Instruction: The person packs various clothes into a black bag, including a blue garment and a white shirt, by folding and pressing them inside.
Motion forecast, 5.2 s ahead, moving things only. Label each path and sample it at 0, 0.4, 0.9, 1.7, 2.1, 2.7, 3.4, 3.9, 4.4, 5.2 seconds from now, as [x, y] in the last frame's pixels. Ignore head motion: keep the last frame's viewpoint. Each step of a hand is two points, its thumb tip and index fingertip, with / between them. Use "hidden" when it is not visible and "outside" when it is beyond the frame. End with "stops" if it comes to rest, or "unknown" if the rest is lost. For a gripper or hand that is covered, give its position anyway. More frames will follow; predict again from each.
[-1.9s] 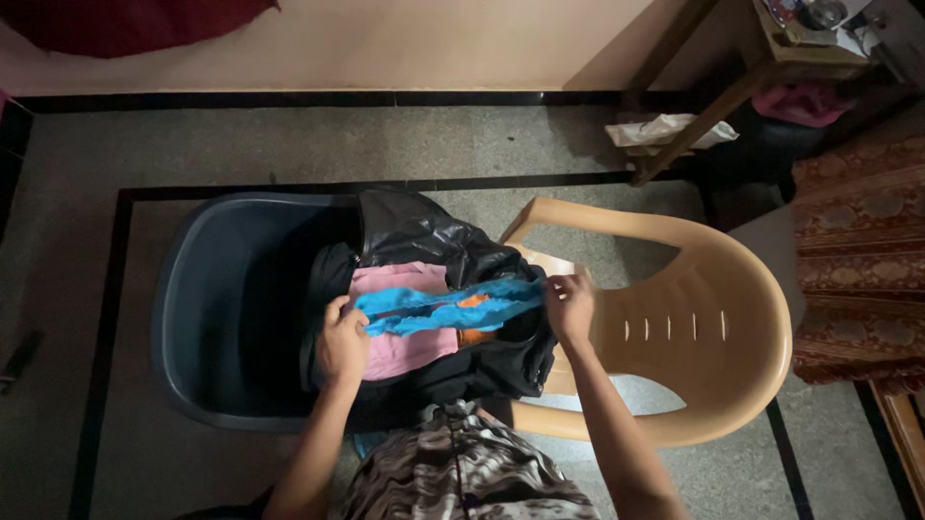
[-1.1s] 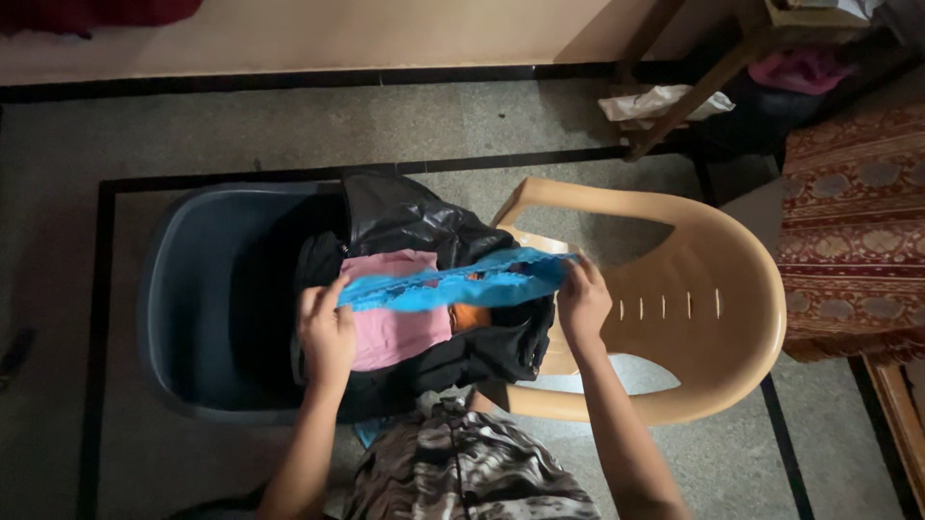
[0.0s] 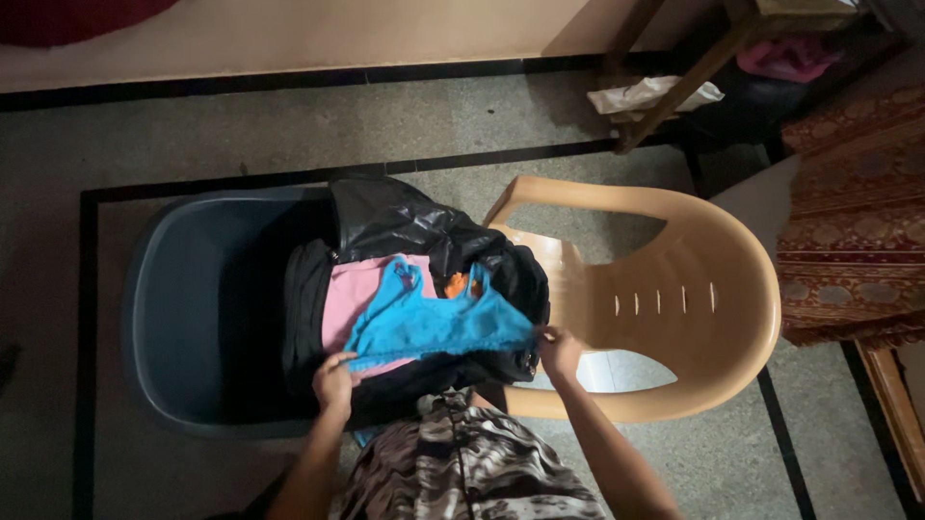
blue sleeveless garment: [438, 322] [424, 325] [417, 347] [425, 356] [410, 342] [416, 308] [433, 348] [431, 343] [443, 355] [480, 273]
left hand: [342, 365]/[355, 350] [334, 344]/[343, 335] [371, 320]/[368, 303] [422, 344]/[441, 294] [405, 311]/[414, 274] [410, 308]/[392, 281] [401, 312]/[413, 318] [379, 292]/[389, 292] [420, 324]/[407, 311] [448, 291]/[433, 289]
right hand: [542, 335]/[538, 325] [533, 354]/[522, 337] [471, 361]/[460, 348] [432, 345]/[427, 290] [438, 367]/[433, 351] [433, 325]/[441, 294] [447, 345]/[433, 319] [454, 353]/[435, 323] [452, 364]/[444, 346] [467, 296]/[481, 275]

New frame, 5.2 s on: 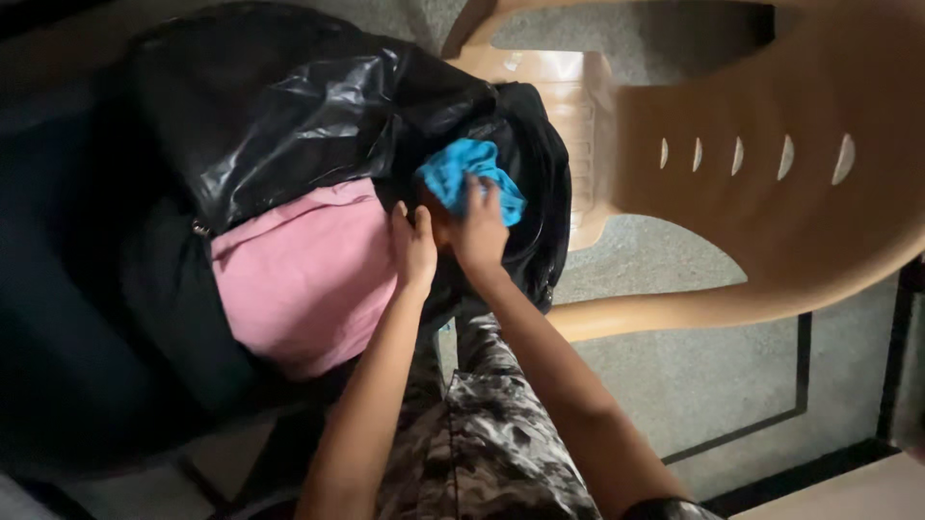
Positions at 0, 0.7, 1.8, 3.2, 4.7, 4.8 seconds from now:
blue sleeveless garment: [468, 178] [436, 185] [435, 192] [438, 203] stops
left hand: [422, 208]/[401, 200] [446, 223]/[423, 189] [439, 219]/[437, 201] [431, 220]/[430, 196] [437, 217]/[437, 200] [439, 220]/[439, 200]
right hand: [451, 215]/[471, 180] [467, 202]/[463, 180] [466, 203]/[462, 170] [456, 208]/[439, 178] [458, 216]/[433, 192] [472, 220]/[443, 197]

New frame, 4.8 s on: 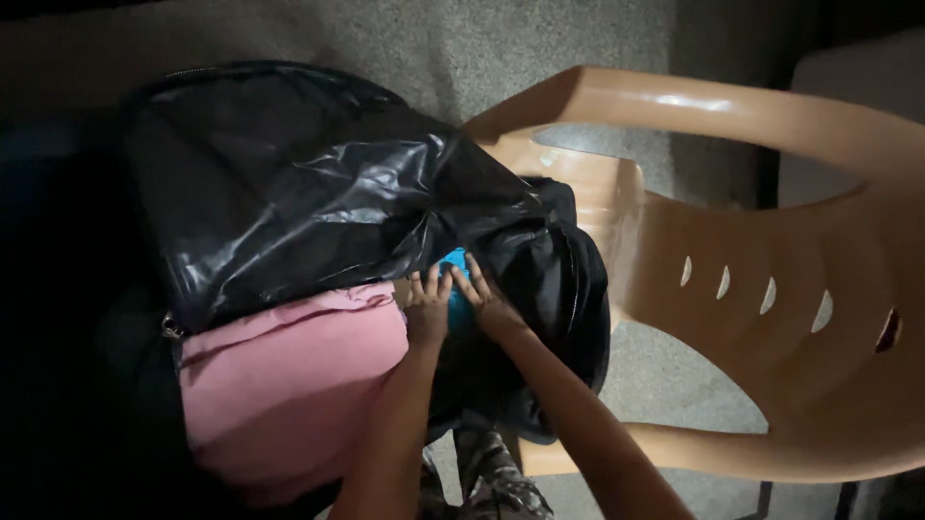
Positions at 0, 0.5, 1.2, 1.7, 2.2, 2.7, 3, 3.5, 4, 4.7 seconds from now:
blue sleeveless garment: [455, 282] [449, 269] [437, 334] stops
left hand: [444, 293]/[448, 272] [443, 287]/[444, 262] [420, 451]/[417, 423] [397, 461]/[378, 425] [398, 472]/[383, 447] outside/[346, 519] outside outside outside outside
right hand: [479, 301]/[455, 272] [467, 313]/[455, 274] [481, 428]/[479, 401] [495, 444]/[483, 423] [477, 450]/[463, 427] [399, 472]/[391, 458] outside/[340, 516] outside outside outside

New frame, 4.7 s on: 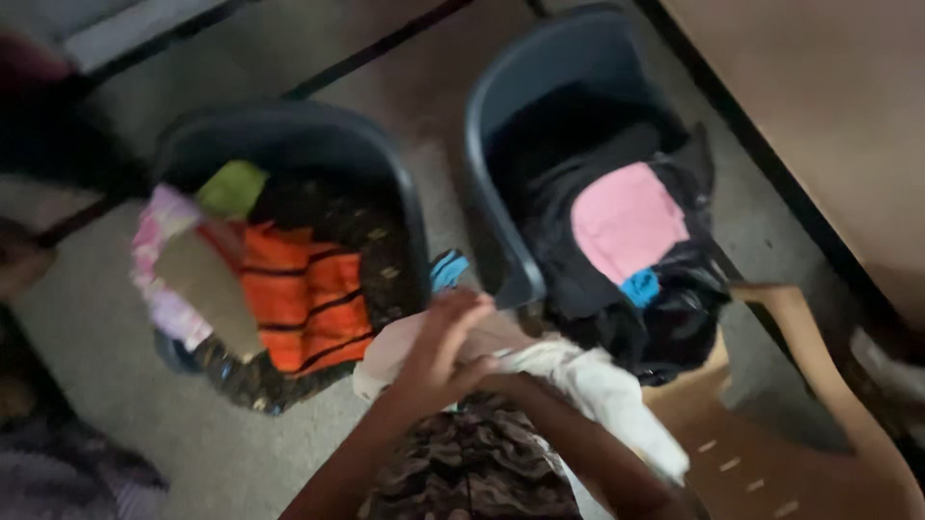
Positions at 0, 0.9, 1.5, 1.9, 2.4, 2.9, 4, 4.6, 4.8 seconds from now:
white shirt: [571, 387] [704, 289] [714, 278] [819, 252] [854, 212] outside [677, 242] [672, 255] [674, 242]
left hand: [497, 359]/[487, 306] [682, 267]/[674, 268] [692, 198]/[693, 214] [786, 189]/[787, 200] [799, 13]/[789, 24] outside [623, 250]/[623, 245] [623, 269]/[614, 268] [624, 219]/[617, 223]
right hand: [450, 338]/[434, 326] [683, 326]/[672, 295] [779, 260]/[758, 282] [879, 242]/outside outside outside [691, 323]/[698, 313] [686, 284]/[689, 262] [661, 275]/[669, 241]

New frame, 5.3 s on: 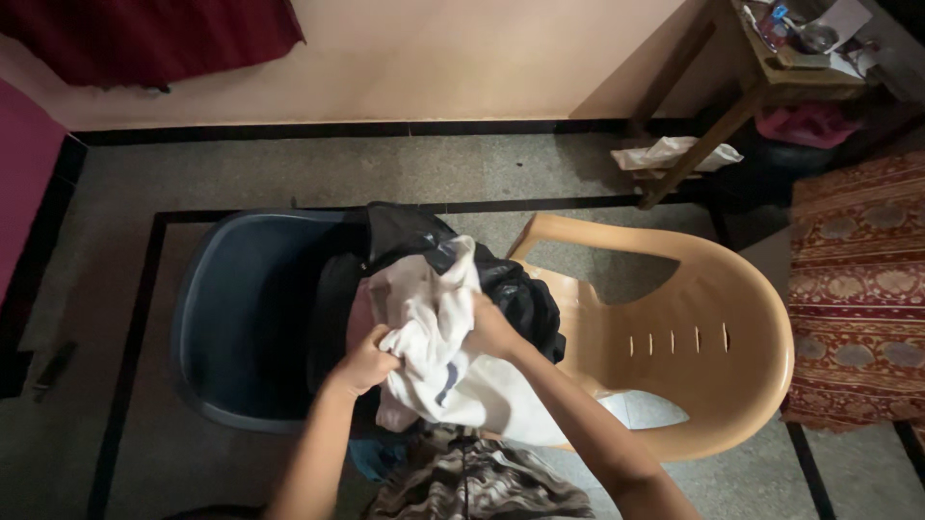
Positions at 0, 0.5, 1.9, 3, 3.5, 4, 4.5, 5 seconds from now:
white shirt: [441, 344] [456, 349] [481, 312] [489, 340] [474, 344] [483, 341] [480, 351] [491, 354]
left hand: [400, 355]/[408, 327] [403, 266]/[386, 232] [444, 403]/[434, 409] [449, 320]/[425, 289] [433, 344]/[446, 324] [420, 328]/[397, 289] [461, 405]/[469, 403] [462, 341]/[478, 338]
right hand: [455, 332]/[452, 288] [437, 315]/[423, 310] [452, 284]/[460, 269] [450, 327]/[452, 306] [432, 364]/[433, 341] [460, 359]/[461, 336] [429, 319]/[428, 295] [438, 329]/[436, 304]

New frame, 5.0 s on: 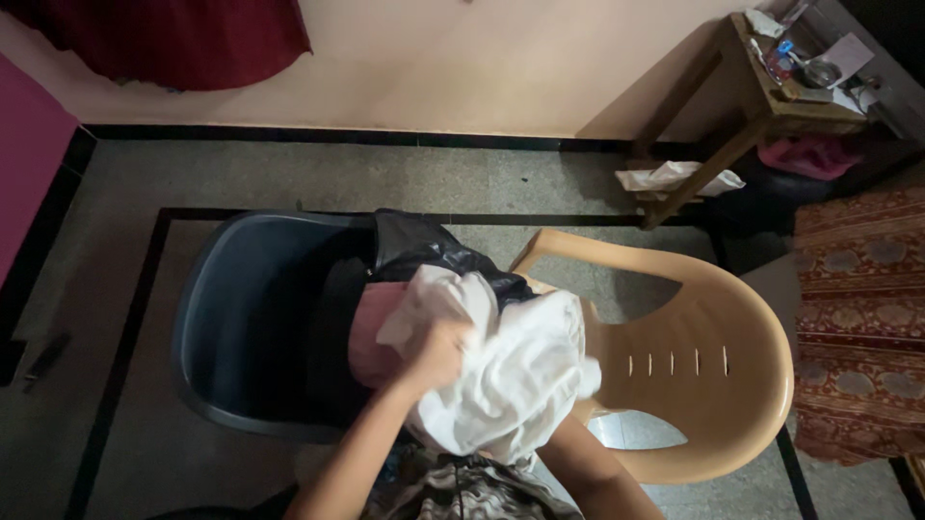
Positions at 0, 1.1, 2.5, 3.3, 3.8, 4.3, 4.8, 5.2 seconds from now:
white shirt: [494, 364] [491, 331] [514, 337] [444, 332] [469, 336] [456, 333] [459, 298] [461, 324]
left hand: [465, 350]/[482, 347] [436, 293]/[413, 266] [462, 320]/[464, 313] [404, 293]/[394, 269] [449, 318]/[443, 284] [390, 287]/[387, 271] [447, 370]/[424, 320] [400, 349]/[379, 325]
right hand: [442, 336]/[441, 311] [419, 286]/[416, 261] [434, 295]/[431, 267] [425, 298]/[416, 274] [435, 331]/[421, 308] [435, 340]/[441, 322] [442, 317]/[438, 303] [453, 309]/[448, 289]

